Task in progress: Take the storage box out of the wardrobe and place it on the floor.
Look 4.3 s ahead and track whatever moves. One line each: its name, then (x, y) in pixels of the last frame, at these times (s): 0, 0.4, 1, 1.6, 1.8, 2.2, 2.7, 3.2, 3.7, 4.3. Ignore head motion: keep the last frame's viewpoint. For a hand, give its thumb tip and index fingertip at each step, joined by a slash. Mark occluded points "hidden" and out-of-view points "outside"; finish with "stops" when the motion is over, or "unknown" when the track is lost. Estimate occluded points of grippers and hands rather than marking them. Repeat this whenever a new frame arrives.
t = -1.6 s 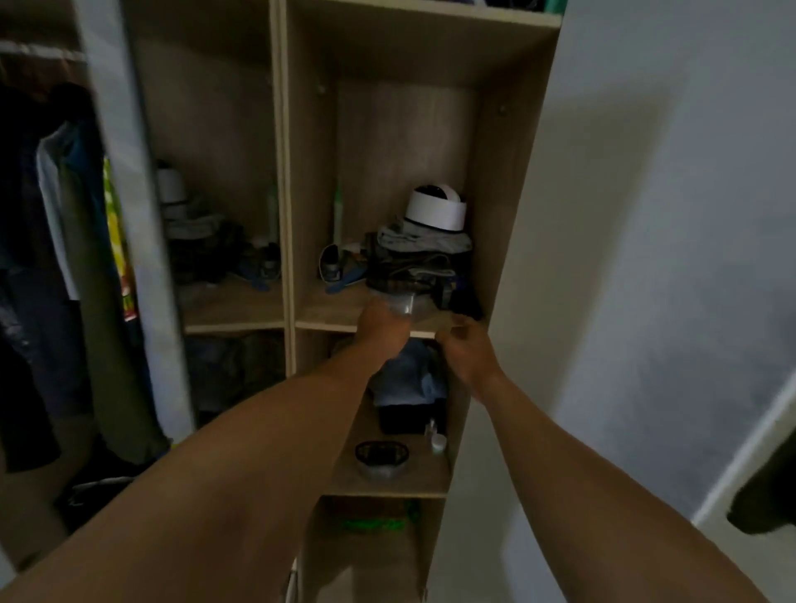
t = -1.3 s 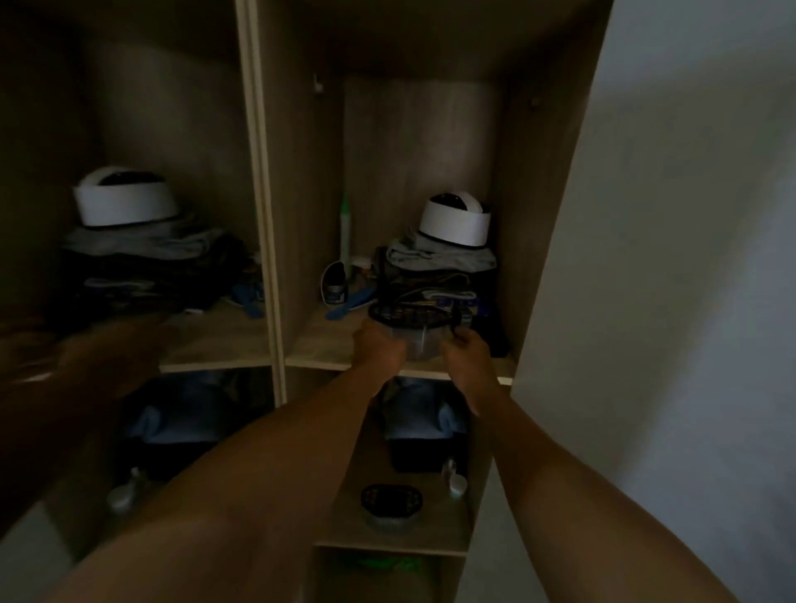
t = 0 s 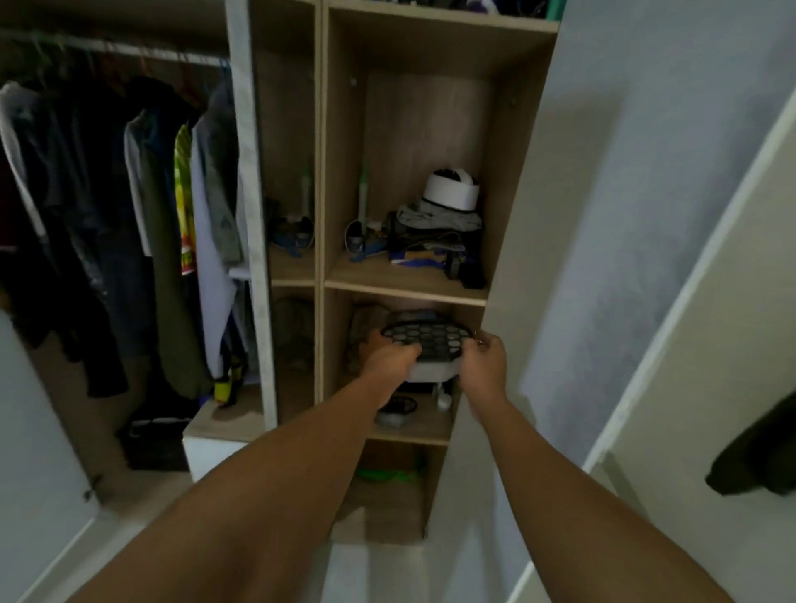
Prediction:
clear oval plastic container: (430, 367) (382, 548) outside outside outside outside outside outside outside hidden
black oval honeycomb lid: (427, 338) (379, 528) outside outside outside outside outside outside outside hidden
dark gray activated carbon packet: hidden (381, 540) outside outside outside outside outside outside hidden hidden
left hand: (420, 343)/(392, 334) (363, 520)/(351, 504) outside outside outside outside outside outside outside outside
right hand: (466, 344)/(471, 336) (437, 520)/(436, 511) outside outside outside outside outside outside outside outside

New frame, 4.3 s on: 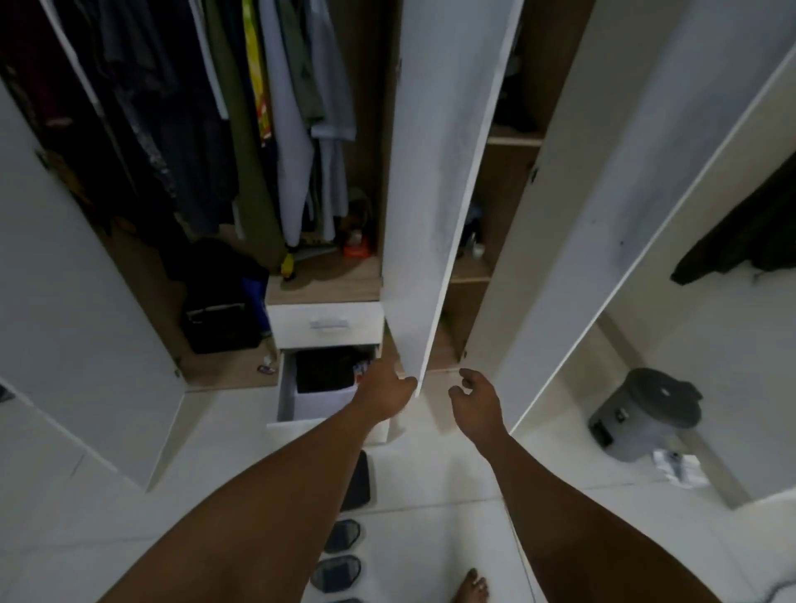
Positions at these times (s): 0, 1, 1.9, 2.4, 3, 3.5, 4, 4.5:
clear oval plastic container: (457, 254) (457, 254) hidden hidden (484, 265) (521, 326) (495, 381) (436, 466)
black oval honeycomb lid: (456, 247) (456, 247) hidden hidden (483, 258) (522, 320) (497, 377) (438, 461)
dark gray activated carbon packet: hidden hidden hidden hidden (486, 256) (529, 318) (501, 375) (436, 464)
left hand: (414, 382)/(403, 363) (501, 244)/(483, 236) unknown
right hand: (454, 389)/(459, 372) (544, 249)/(540, 244) unknown

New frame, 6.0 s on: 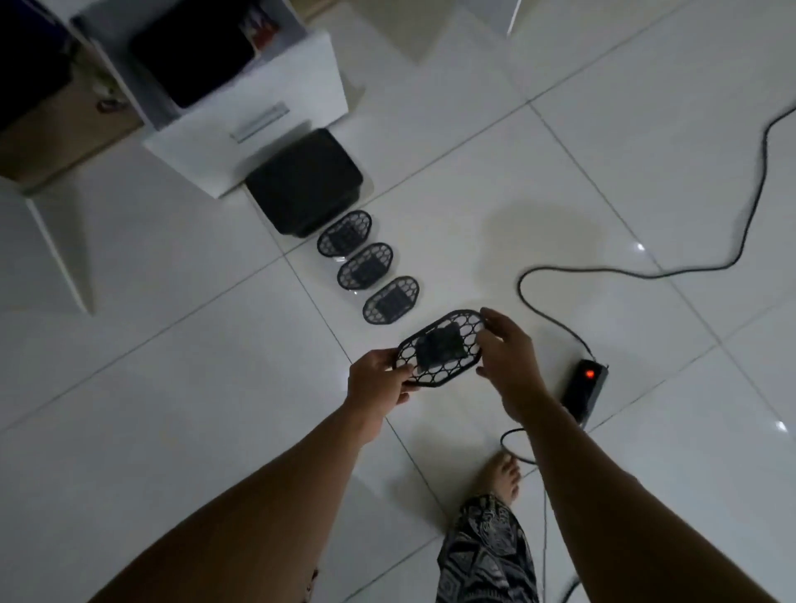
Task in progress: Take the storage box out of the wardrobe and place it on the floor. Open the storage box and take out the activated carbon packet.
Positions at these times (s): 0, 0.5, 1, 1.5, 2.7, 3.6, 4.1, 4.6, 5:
clear oval plastic container: (440, 351) (410, 356) (420, 332) (411, 342) (418, 337) stops
black oval honeycomb lid: (440, 347) (420, 345) (429, 313) (426, 319) (456, 297) (448, 298) stops
dark gray activated carbon packet: (439, 347) (411, 353) (418, 332) hidden (421, 335) stops
left hand: (411, 369)/(406, 355) (402, 388)/(387, 356) (411, 360)/(399, 335) (403, 363)/(401, 348) (408, 363)/(400, 344) (394, 362)/(384, 335) (384, 337)/(372, 308) (380, 332)/(379, 329) (383, 333)/(374, 321)
right hand: (479, 335)/(477, 314) (433, 348)/(439, 335) (435, 331)/(445, 314) (393, 359)/(403, 338) (448, 317)/(450, 311) (453, 336)/(451, 341) (374, 326)/(381, 302) (368, 334)/(385, 319) (388, 292)/(396, 310)

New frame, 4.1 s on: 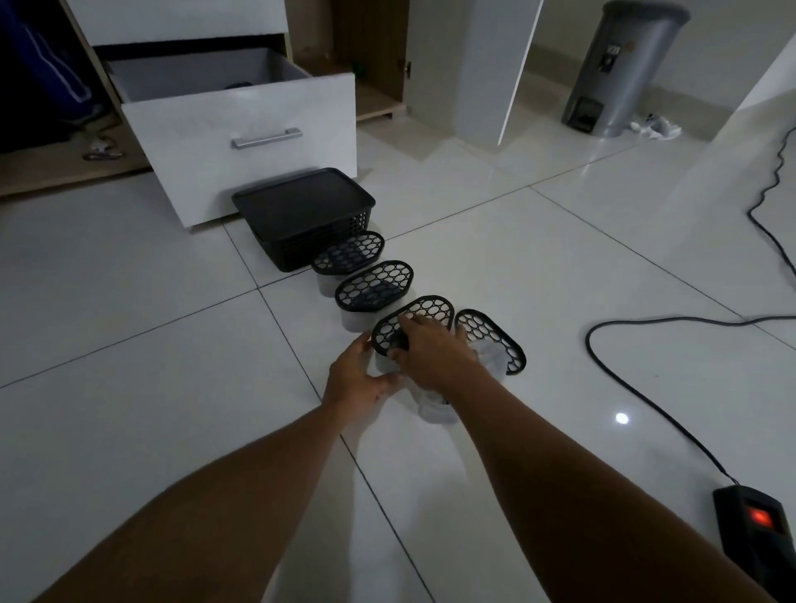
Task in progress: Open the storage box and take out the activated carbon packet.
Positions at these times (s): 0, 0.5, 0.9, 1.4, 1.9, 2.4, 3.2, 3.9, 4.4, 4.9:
black oval honeycomb lid: (412, 322) (411, 322) (429, 270) (456, 279) (449, 297) (437, 291) stops
black oval honeycomb lid: (374, 286) (374, 286) (374, 286) (374, 286) (374, 286) (374, 286) (376, 271) (438, 268) (430, 276) (417, 267)
left hand: (405, 377)/(385, 335) (397, 375)/(397, 367) (402, 377)/(386, 363) (397, 370)/(384, 351) (394, 373)/(379, 348) (352, 340)/(325, 321) (355, 325)/(354, 303) (358, 325)/(350, 309) (353, 330)/(347, 309) (334, 296)/(310, 267)
right hand: (393, 347)/(403, 316) (383, 359)/(409, 343) (426, 264)/(436, 298) (480, 271)/(494, 270) (483, 310)/(480, 305) (366, 280)/(375, 271) (344, 278)/(350, 273) (449, 266)/(453, 272) (454, 289)/(456, 292) (324, 256)/(332, 244)

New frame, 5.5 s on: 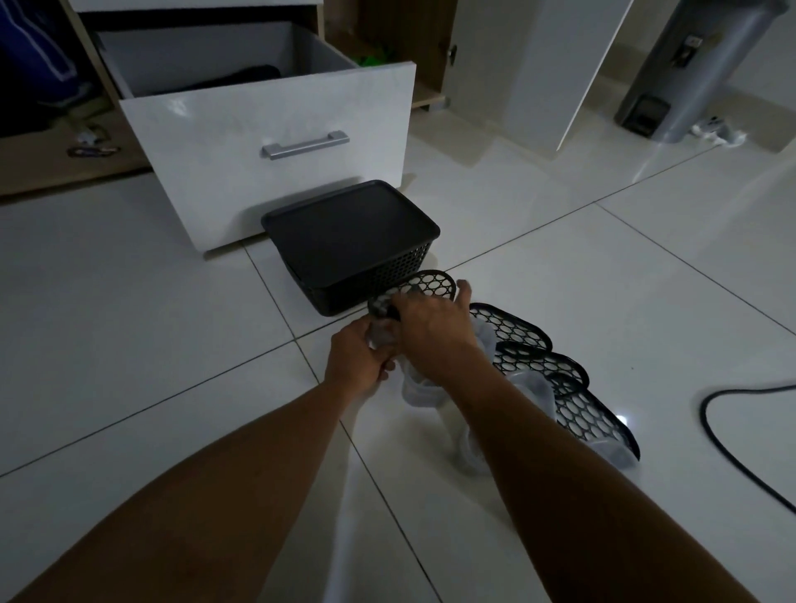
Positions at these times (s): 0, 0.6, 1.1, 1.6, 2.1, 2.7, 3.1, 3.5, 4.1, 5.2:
black oval honeycomb lid: (413, 292) (480, 278) (470, 293) stops
black rectangular basket lid: (351, 230) (351, 230) (351, 230) (351, 230) (351, 232) (395, 133) (476, 177) (469, 223) (457, 228) (453, 232)
left hand: (394, 343)/(393, 332) (396, 347)/(387, 318) (388, 359)/(367, 320) (373, 354)/(362, 327) (324, 306)/(300, 278) (334, 297)/(305, 273) (331, 299)/(305, 274) (331, 302)/(305, 272) (330, 301)/(301, 271) (404, 284)/(412, 284)
right hand: (382, 316)/(398, 308) (503, 278)/(496, 281) (501, 314)/(503, 323) (463, 265)/(474, 267) (301, 286)/(318, 268) (411, 123)/(411, 136) (516, 206)/(512, 198) (477, 244)/(488, 240) (486, 251)/(492, 249) (458, 357)/(460, 348)

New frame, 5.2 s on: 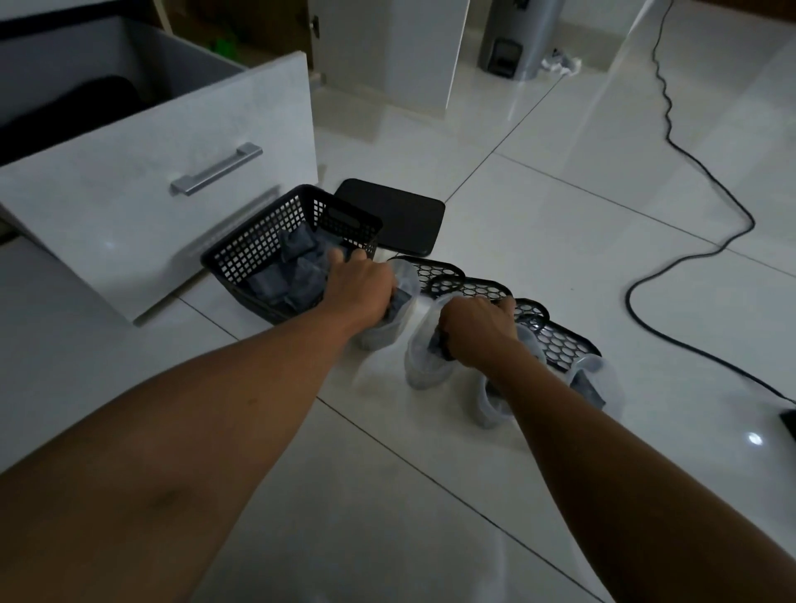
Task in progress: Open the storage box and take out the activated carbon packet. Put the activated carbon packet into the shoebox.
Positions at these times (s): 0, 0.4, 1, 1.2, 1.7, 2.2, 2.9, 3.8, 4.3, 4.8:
dark gray activated carbon packet: (397, 302) (384, 312) (373, 410) (363, 418) (369, 406) (375, 394) stops
dark gray activated carbon packet: (442, 342) (430, 301) (370, 377) (358, 396) (364, 391) (371, 385) stops
dark gray activated carbon packet: (498, 390) (498, 390) (498, 390) (498, 390) (498, 390) (525, 380) (555, 392) (510, 503) stops
dark gray activated carbon packet: (587, 390) (587, 390) (587, 390) (587, 390) (585, 400) (583, 409) (601, 411) (516, 487) (511, 492) (511, 492)
left hand: (381, 285)/(386, 282) (372, 301)/(377, 305) (378, 402)/(359, 383) (377, 419)/(349, 368) (475, 340)/(473, 322) (515, 378)/(514, 365) (562, 379)/(553, 379) (524, 532)/(519, 436) (447, 437)/(427, 391) (266, 268)/(261, 263)
right hand: (452, 335)/(450, 327) (448, 294)/(444, 285) (384, 364)/(384, 354) (368, 401)/(374, 382) (508, 350)/(494, 349) (582, 401)/(587, 389) (602, 401)/(608, 399) (528, 474)/(528, 470) (470, 381)/(456, 374) (326, 255)/(325, 252)

